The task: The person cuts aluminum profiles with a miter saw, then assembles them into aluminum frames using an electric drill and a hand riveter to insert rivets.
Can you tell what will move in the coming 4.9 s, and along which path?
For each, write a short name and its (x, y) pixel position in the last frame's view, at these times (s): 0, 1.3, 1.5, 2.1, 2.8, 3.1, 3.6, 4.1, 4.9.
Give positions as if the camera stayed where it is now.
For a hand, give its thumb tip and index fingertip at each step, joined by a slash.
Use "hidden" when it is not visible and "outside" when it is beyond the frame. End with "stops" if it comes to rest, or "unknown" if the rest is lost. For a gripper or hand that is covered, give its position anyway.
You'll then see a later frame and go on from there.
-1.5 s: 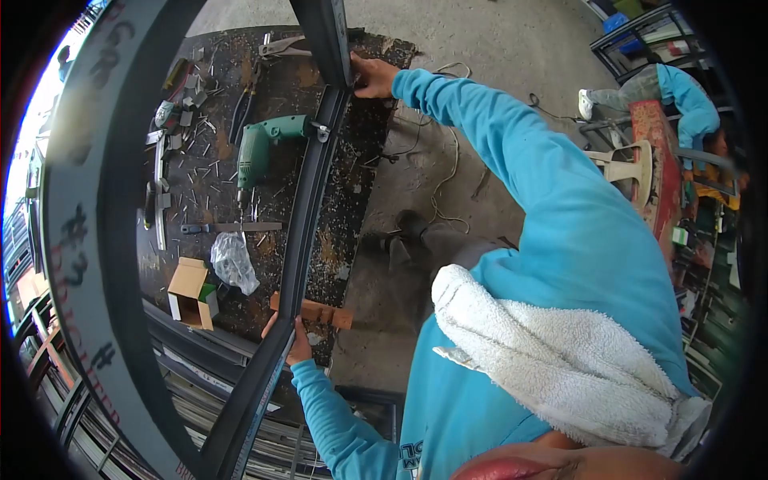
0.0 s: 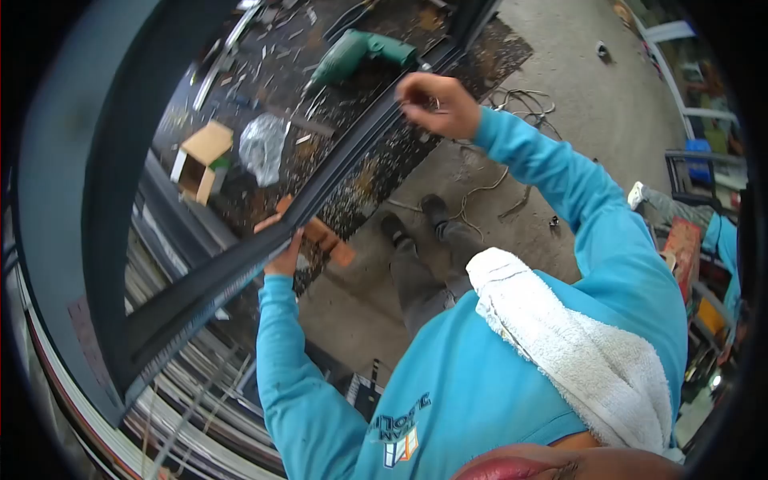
dark gray aluminum frame: (342, 162) (333, 171) (338, 164) (335, 170) (339, 166) (330, 176) (271, 128) (363, 190) (239, 169)
green electric drill: (354, 53) (354, 53) (354, 53) (354, 53) (354, 53) (354, 53) hidden hidden (354, 172)
flat file with blue handle: (306, 124) (320, 188) (350, 202) (329, 248) (326, 248) (261, 96) hidden hidden hidden
right hand: (408, 105)/(406, 95) (386, 230)/(373, 232) (398, 247)/(388, 247) (374, 286)/(368, 288) (380, 271)/(374, 273) (307, 143)/(310, 135) (354, 42)/(370, 26) (394, 39)/(373, 46) (350, 175)/(340, 177)

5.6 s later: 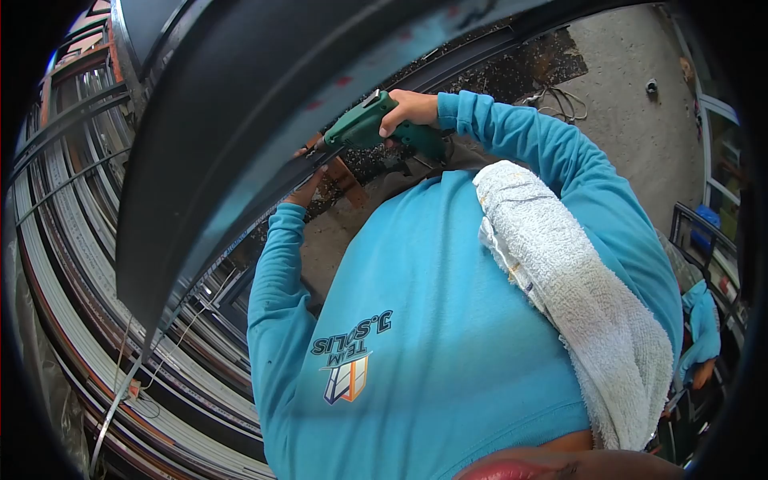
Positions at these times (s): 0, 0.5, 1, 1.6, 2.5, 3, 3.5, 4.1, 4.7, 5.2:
dark gray aluminum frame: (270, 102) (279, 99) (275, 96) (257, 97) (206, 99) (206, 111) (258, 68) (341, 58) (366, 49) (349, 28)
green electric drill: (372, 125) (385, 123) (381, 117) (363, 114) (364, 118) (364, 116) (429, 30) hidden hidden (431, 27)
left hand: (326, 169)/(306, 154) (326, 169)/(310, 155) (323, 167)/(307, 153) (321, 165)/(303, 152) (321, 164)/(302, 153) (322, 164)/(301, 152) (322, 168)/(303, 151) (318, 185)/(302, 175) (296, 104)/(287, 112) (290, 97)/(285, 104)
right hand: (384, 133)/(372, 130) (364, 123)/(363, 125) (355, 116)/(355, 118) (364, 122)/(361, 125) (371, 129)/(364, 127) (369, 114)/(361, 122) (414, 11)/(399, 23) (548, 50)/(550, 55) outside (622, 73)/(622, 74)

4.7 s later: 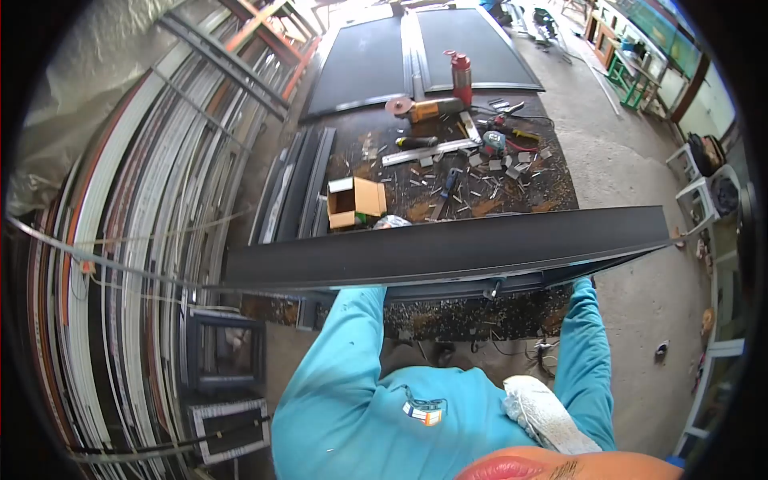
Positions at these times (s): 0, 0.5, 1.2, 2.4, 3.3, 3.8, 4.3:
dark gray aluminum frame: (444, 250) (444, 226) (408, 194) (408, 194) (346, 232) (313, 221) (295, 265)
hand riveter: hidden (605, 340) (471, 341) (398, 328) (369, 327) stops
left hand: (376, 252)/(367, 252) (376, 244)/(370, 245) (421, 251)/(418, 255) (361, 322)/(360, 321) (361, 302)/(361, 289) stops
right hand: (569, 257)/(575, 249) (610, 334)/(610, 335) (468, 355)/(472, 347) (388, 311)/(392, 309) (365, 297)/(366, 308) (381, 343)/(357, 337) (362, 339)/(353, 339)

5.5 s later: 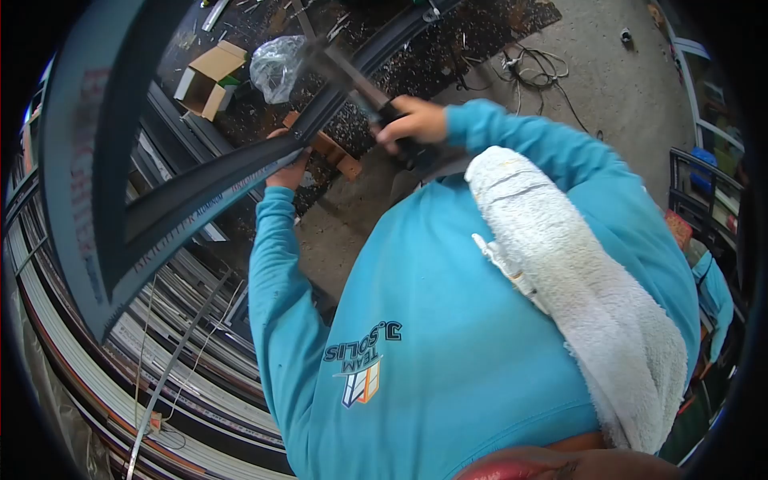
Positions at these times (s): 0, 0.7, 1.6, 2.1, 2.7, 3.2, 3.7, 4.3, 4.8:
dark gray aluminum frame: (228, 174) (244, 162) (294, 34) (256, 75) (339, 87) (383, 43) (401, 32) stops
flat file with blue handle: (302, 20) (302, 20) hidden hidden (364, 28) (359, 65) (318, 136) (323, 135) (313, 128)
hand riveter: (366, 98) (560, 25) hidden hidden hidden (516, 11) stops
left hand: (308, 149)/(289, 131) (305, 153)/(289, 135) (300, 151)/(285, 136) (298, 150)/(284, 139) (387, 141)/(368, 135) (390, 60)/(359, 49) (402, 47)/(364, 42) (398, 50)/(366, 51) (402, 56)/(372, 52)
right hand: (386, 140)/(380, 135) (557, 38)/(560, 29) outside outside (379, 26)/(372, 31) (400, 64)/(385, 69) (334, 119)/(337, 122) (346, 109)/(347, 111) (338, 111)/(343, 111)

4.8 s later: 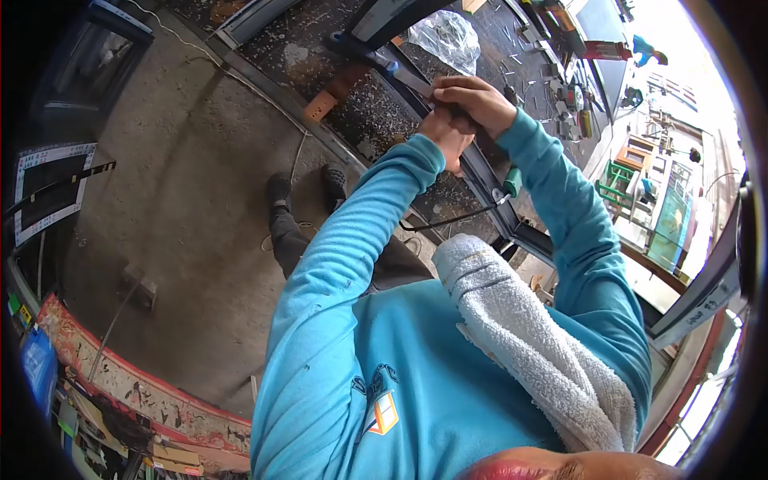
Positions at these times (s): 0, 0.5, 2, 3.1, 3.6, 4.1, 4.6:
dark gray aluminum frame: (480, 174) (479, 173) (475, 16) (367, 283) (369, 438) (340, 463) outside
green electric drill: (514, 180) (514, 180) hidden (505, 144) (537, 155) (492, 132) (463, 110)
flat file with blue handle: (400, 73) (400, 91) hidden (497, 76) stops
left hand: (460, 171)/(459, 141) (455, 174)/(461, 136) (356, 60)/(390, 40) (380, 44)/(404, 32) (372, 31)/(394, 11) (369, 43)/(390, 31) (369, 48)/(387, 32)
right hand: (430, 109)/(421, 113) (443, 114)/(431, 114) (426, 135)/(450, 103) (518, 148)/(518, 156) (555, 175)/(540, 157) (526, 169)/(505, 115) (498, 147)/(476, 95)

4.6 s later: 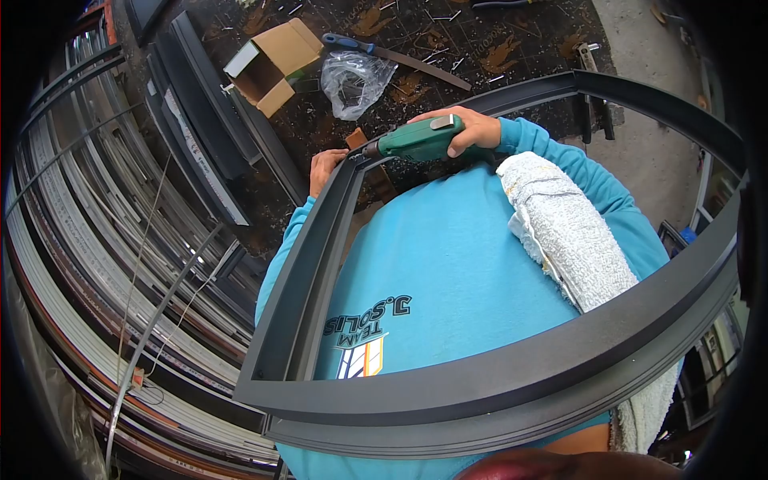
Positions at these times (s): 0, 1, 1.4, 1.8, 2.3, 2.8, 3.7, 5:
green electric drill: (422, 139) (422, 139) (423, 140) (423, 139) (426, 132) (421, 135) (415, 139) (418, 159)
right hand: (458, 151)/(412, 127) (461, 153)/(413, 130) (462, 153)/(414, 129) (462, 153)/(413, 129) (455, 141)/(417, 126) (454, 146)/(412, 130) (450, 153)/(404, 127) (450, 180)/(408, 141)

